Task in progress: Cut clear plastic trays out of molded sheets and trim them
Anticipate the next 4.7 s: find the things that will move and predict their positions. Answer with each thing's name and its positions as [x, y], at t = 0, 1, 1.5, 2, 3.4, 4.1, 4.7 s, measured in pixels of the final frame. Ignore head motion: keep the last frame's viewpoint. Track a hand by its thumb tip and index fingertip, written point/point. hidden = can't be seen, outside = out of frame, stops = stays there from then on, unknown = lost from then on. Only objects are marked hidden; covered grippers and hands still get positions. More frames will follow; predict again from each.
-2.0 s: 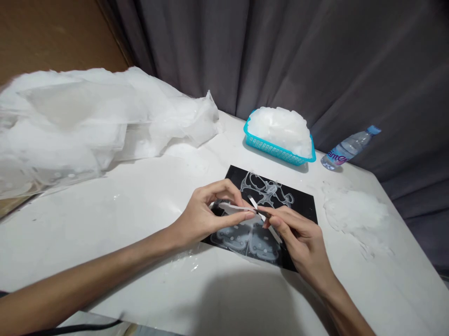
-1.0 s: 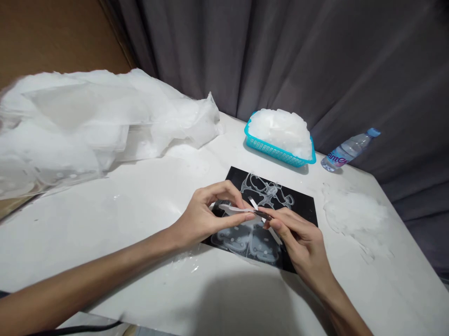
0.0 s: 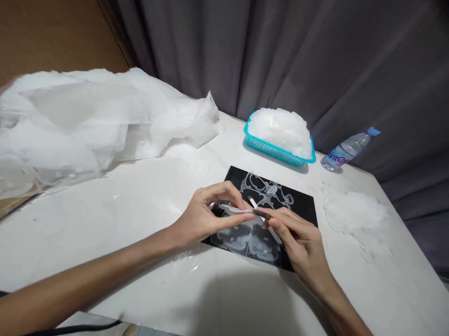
pink thread snips: [265, 217] [264, 217] [267, 217] [265, 217] [265, 217] [265, 217] [278, 210]
right hand: [270, 221]/[256, 210] [270, 222]/[257, 210] [272, 221]/[260, 207] [272, 223]/[259, 208] [271, 222]/[258, 209] [271, 221]/[257, 209] [283, 209]/[269, 202]

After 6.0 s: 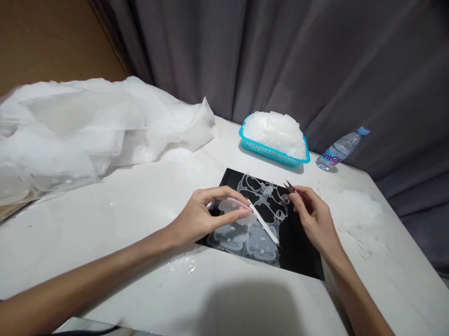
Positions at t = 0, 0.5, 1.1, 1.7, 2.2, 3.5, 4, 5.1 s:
pink thread snips: [293, 192] [264, 216] [261, 218] stops
left hand: [248, 213]/[249, 208] [249, 215]/[244, 209] [251, 217]/[245, 213] stops
right hand: [292, 194]/[287, 191] [269, 216]/[256, 209] [266, 219]/[254, 208] [265, 220]/[253, 211] stops

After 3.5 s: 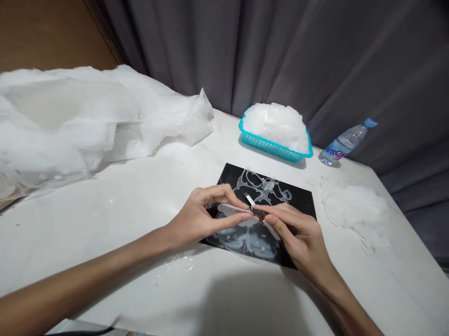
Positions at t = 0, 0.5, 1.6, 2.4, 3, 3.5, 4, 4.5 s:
pink thread snips: [261, 216] [260, 215] [261, 216] [292, 190] [295, 189] [302, 193] [310, 197] [310, 197]
clear plastic tray: [236, 211] [236, 212] [237, 212] [237, 210] [238, 209] [238, 207] [300, 182] hidden
molded clear plastic sheet: [250, 223] [250, 223] [250, 223] [250, 223] [250, 223] [250, 223] [250, 223] [258, 209]
left hand: [248, 219]/[243, 214] [249, 218]/[243, 214] [250, 217]/[243, 213] [251, 218]/[245, 212] [250, 218]/[253, 213] [252, 216]/[254, 212] [258, 236]/[260, 206] [252, 229]/[259, 200]
right hand: [267, 219]/[253, 208] [265, 220]/[252, 210] [265, 218]/[252, 209] [292, 192]/[284, 182] [293, 187]/[290, 182] [294, 188]/[290, 177] [322, 186]/[320, 191] [328, 188]/[327, 189]

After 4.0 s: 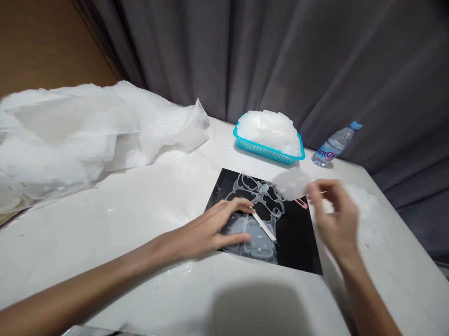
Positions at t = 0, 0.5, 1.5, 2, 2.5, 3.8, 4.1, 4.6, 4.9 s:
white craft knife: [261, 222] [261, 222] [281, 183] [310, 214] [308, 230] [312, 242] [304, 244] [303, 220] [324, 209]
clear plastic tray: [259, 243] [259, 243] [262, 211] [263, 210] [263, 210] [263, 210] [263, 210] [266, 198] [279, 184]
molded clear plastic sheet: [248, 220] [252, 211] [248, 200] [250, 198] stops
left hand: [253, 237]/[255, 208] [248, 231]/[254, 203] [254, 255]/[272, 229] [251, 259]/[270, 229] [252, 256]/[269, 230] [253, 261]/[266, 229] [250, 261]/[266, 229] [252, 259]/[266, 227] [252, 259]/[265, 224]
right hand: [310, 186]/[309, 191] [319, 188]/[319, 189] [285, 190]/[284, 195] [295, 212]/[298, 217] [276, 226]/[274, 223] [279, 231]/[274, 233] [274, 233]/[267, 232] [281, 202]/[271, 195] [298, 186]/[291, 183]

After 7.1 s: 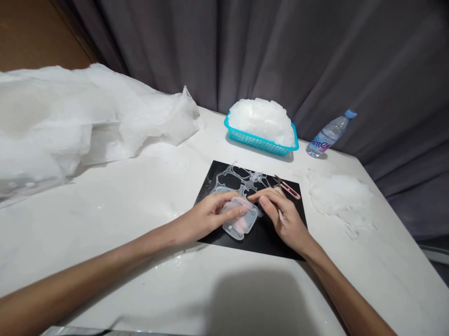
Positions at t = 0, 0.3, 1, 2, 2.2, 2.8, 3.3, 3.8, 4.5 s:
white craft knife: [280, 215] [277, 219] [278, 214] [288, 225] [285, 242] [285, 251] [359, 191] [287, 222] [276, 222]
clear plastic tray: [239, 217] [239, 225] [239, 212] [240, 216] [239, 215] [242, 216] [337, 188] hidden hidden
molded clear plastic sheet: [240, 189] [240, 189] [240, 189] [240, 189] [240, 189] [240, 189] [247, 197] [240, 194] [240, 195]
left hand: [250, 209]/[250, 215] [249, 217]/[249, 224] [245, 204]/[247, 209] [250, 215]/[249, 215] [249, 217]/[250, 216] [251, 217]/[251, 218] [231, 220]/[246, 204] [222, 249]/[242, 221] [224, 256]/[244, 221]
right hand: [260, 200]/[252, 205] [250, 210]/[254, 216] [258, 199]/[254, 202] [268, 201]/[264, 192] [259, 216]/[256, 216] [260, 218]/[257, 217] [357, 182]/[357, 187] [255, 209]/[252, 210] [245, 219]/[245, 219]

